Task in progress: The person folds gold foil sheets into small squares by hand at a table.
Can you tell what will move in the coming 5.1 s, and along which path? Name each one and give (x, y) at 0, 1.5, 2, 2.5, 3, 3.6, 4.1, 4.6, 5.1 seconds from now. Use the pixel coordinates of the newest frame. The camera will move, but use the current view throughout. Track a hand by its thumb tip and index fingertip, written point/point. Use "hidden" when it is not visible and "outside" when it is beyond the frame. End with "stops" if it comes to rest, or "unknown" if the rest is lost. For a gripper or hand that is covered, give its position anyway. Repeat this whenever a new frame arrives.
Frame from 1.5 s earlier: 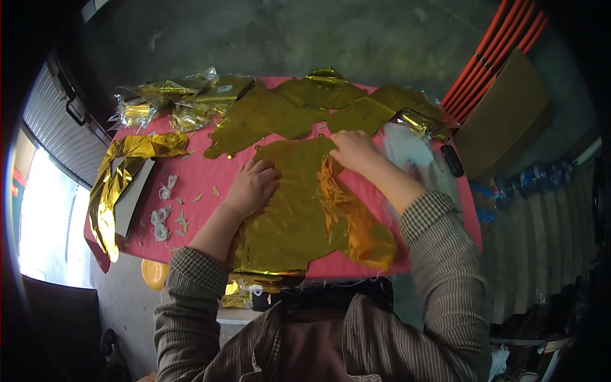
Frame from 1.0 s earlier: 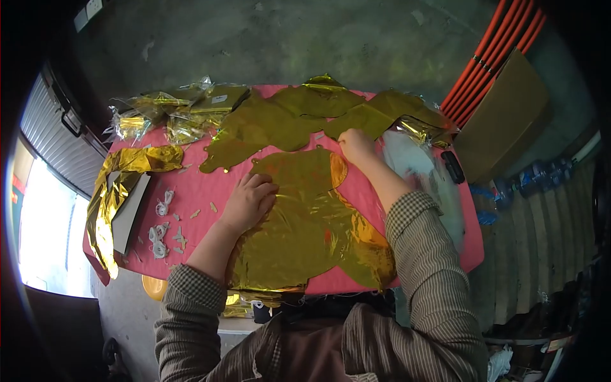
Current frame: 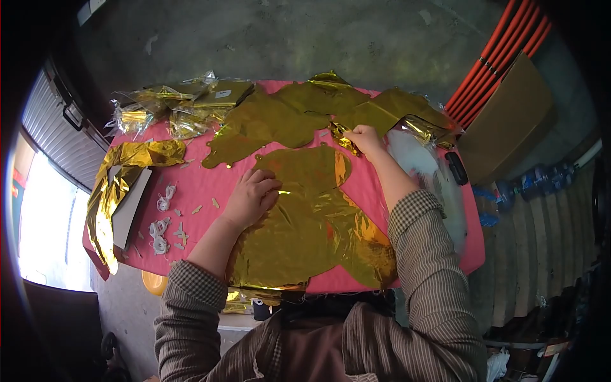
narrow gold foil balloon sheet: (375, 117) (375, 116) (373, 119) (493, 62) (333, 170) (305, 269) (317, 255) (311, 248) (291, 250)
right hand: (342, 133)/(349, 138) (333, 119)/(341, 128) (375, 101)/(378, 100) (546, 66)/(543, 61) (327, 192)/(307, 174) (323, 269)/(316, 245) (369, 218)/(375, 205) (372, 199)/(365, 200) (284, 183)/(275, 174)

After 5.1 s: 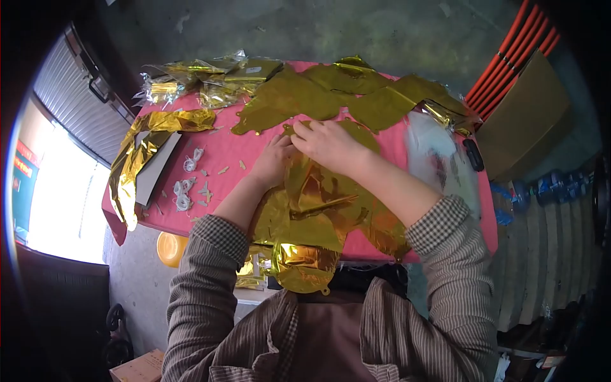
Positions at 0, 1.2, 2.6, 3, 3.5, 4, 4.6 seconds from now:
narrow gold foil balloon sheet: (313, 210) (303, 218) (291, 223) stops
left hand: (293, 160)/(300, 148) (275, 215)/(279, 201) (258, 227)/(258, 200) (258, 227)/(259, 201) (258, 226)/(260, 203) (271, 232)/(279, 219) (272, 233)/(277, 219)
right hand: (311, 146)/(303, 138) (302, 176)/(304, 148) unknown

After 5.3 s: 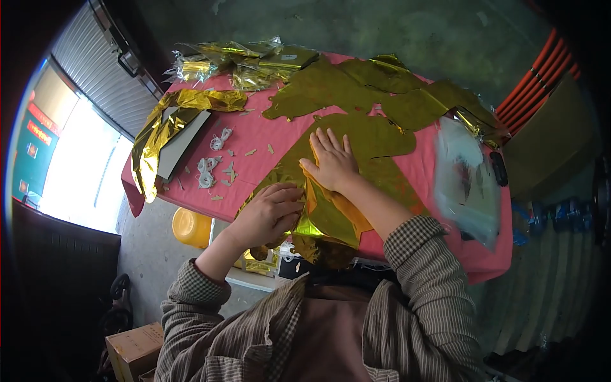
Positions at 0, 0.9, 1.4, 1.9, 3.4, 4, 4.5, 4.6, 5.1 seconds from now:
large gold foil balloon sheet: (332, 186) (332, 186) (332, 186) (353, 183) (345, 182) (329, 191) (327, 189) (327, 189) (325, 185)
narrow gold foil balloon sheet: (320, 208) (310, 210) (319, 201) (332, 200) (326, 202) hidden hidden hidden hidden
left hand: (293, 217)/(300, 206) (298, 190)/(301, 182) (334, 157)/(334, 151) (342, 163)/(349, 146) (348, 169)/(362, 153) (326, 153)/(343, 140) (329, 154)/(347, 141) (330, 159)/(345, 148) (344, 135)/(349, 119)

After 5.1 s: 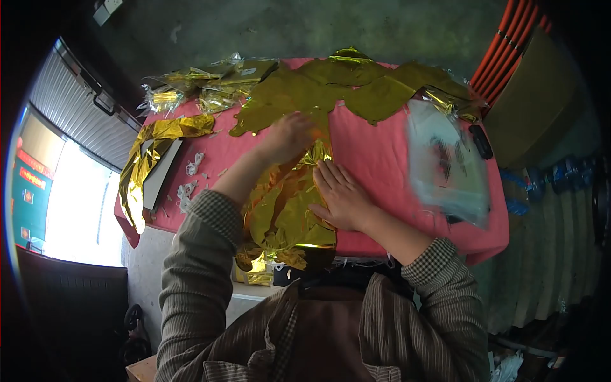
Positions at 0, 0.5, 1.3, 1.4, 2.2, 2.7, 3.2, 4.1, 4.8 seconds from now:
large gold foil balloon sheet: (298, 191) (301, 186) (302, 186) (303, 187) (300, 186) (294, 188) (283, 193) (288, 195) (297, 188)
left hand: (307, 139)/(311, 122) (332, 148)/(332, 126) (330, 139)/(330, 118) (330, 138)/(331, 118) (332, 139)/(331, 117) (271, 203)/(268, 181) (235, 246)/(232, 246) (238, 255)/(230, 244) (253, 215)/(253, 196)

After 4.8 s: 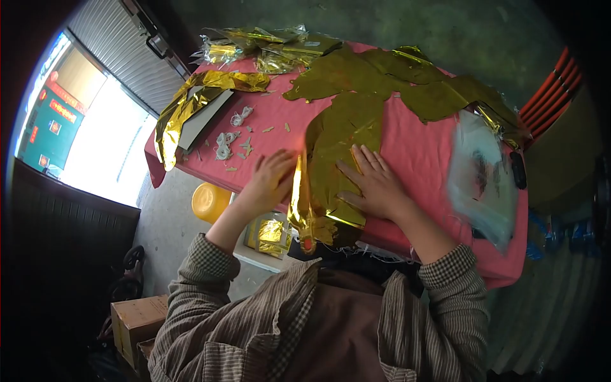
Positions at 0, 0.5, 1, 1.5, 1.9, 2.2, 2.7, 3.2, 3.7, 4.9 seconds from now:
large gold foil balloon sheet: (339, 162) (342, 165) (331, 164) (330, 162) (327, 162) (327, 158) (327, 162) (347, 158) (346, 163) (345, 167)
left hand: (291, 176)/(295, 158) (295, 159)/(305, 140) (297, 163)/(302, 142) (306, 197)/(312, 185) (303, 199)/(311, 186) (275, 182)/(269, 178) (263, 194)/(264, 186) (296, 177)/(305, 178) (314, 188)/(319, 158) (304, 196)/(315, 166)
right hand: (343, 195)/(340, 161) (342, 194)/(340, 160) (342, 194)/(339, 160) (342, 194)/(338, 159) (321, 190)/(321, 158) (319, 192)/(321, 159) (315, 197)/(314, 162) (322, 197)/(323, 161) (321, 192)/(317, 161) unknown

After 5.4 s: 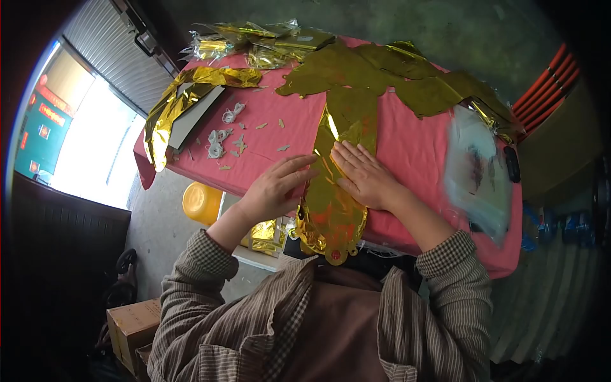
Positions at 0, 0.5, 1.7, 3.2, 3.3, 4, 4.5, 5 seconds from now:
large gold foil balloon sheet: (341, 167) (345, 162) (351, 136) (350, 134) (349, 134) (353, 131) stops
left hand: (300, 194)/(317, 171) (312, 177)/(319, 170) (322, 154)/(315, 150) (323, 152)/(318, 151) (322, 152)/(318, 150) (326, 145)/(322, 144) (331, 145)/(333, 122) (336, 173)/(349, 150)
right hand: (340, 180)/(335, 149) (380, 182)/(362, 159) (363, 137)/(368, 130) (386, 106)/(388, 107) (384, 121)/(386, 122) (368, 160)/(372, 164) (369, 156)/(371, 161) (377, 148)/(386, 141)

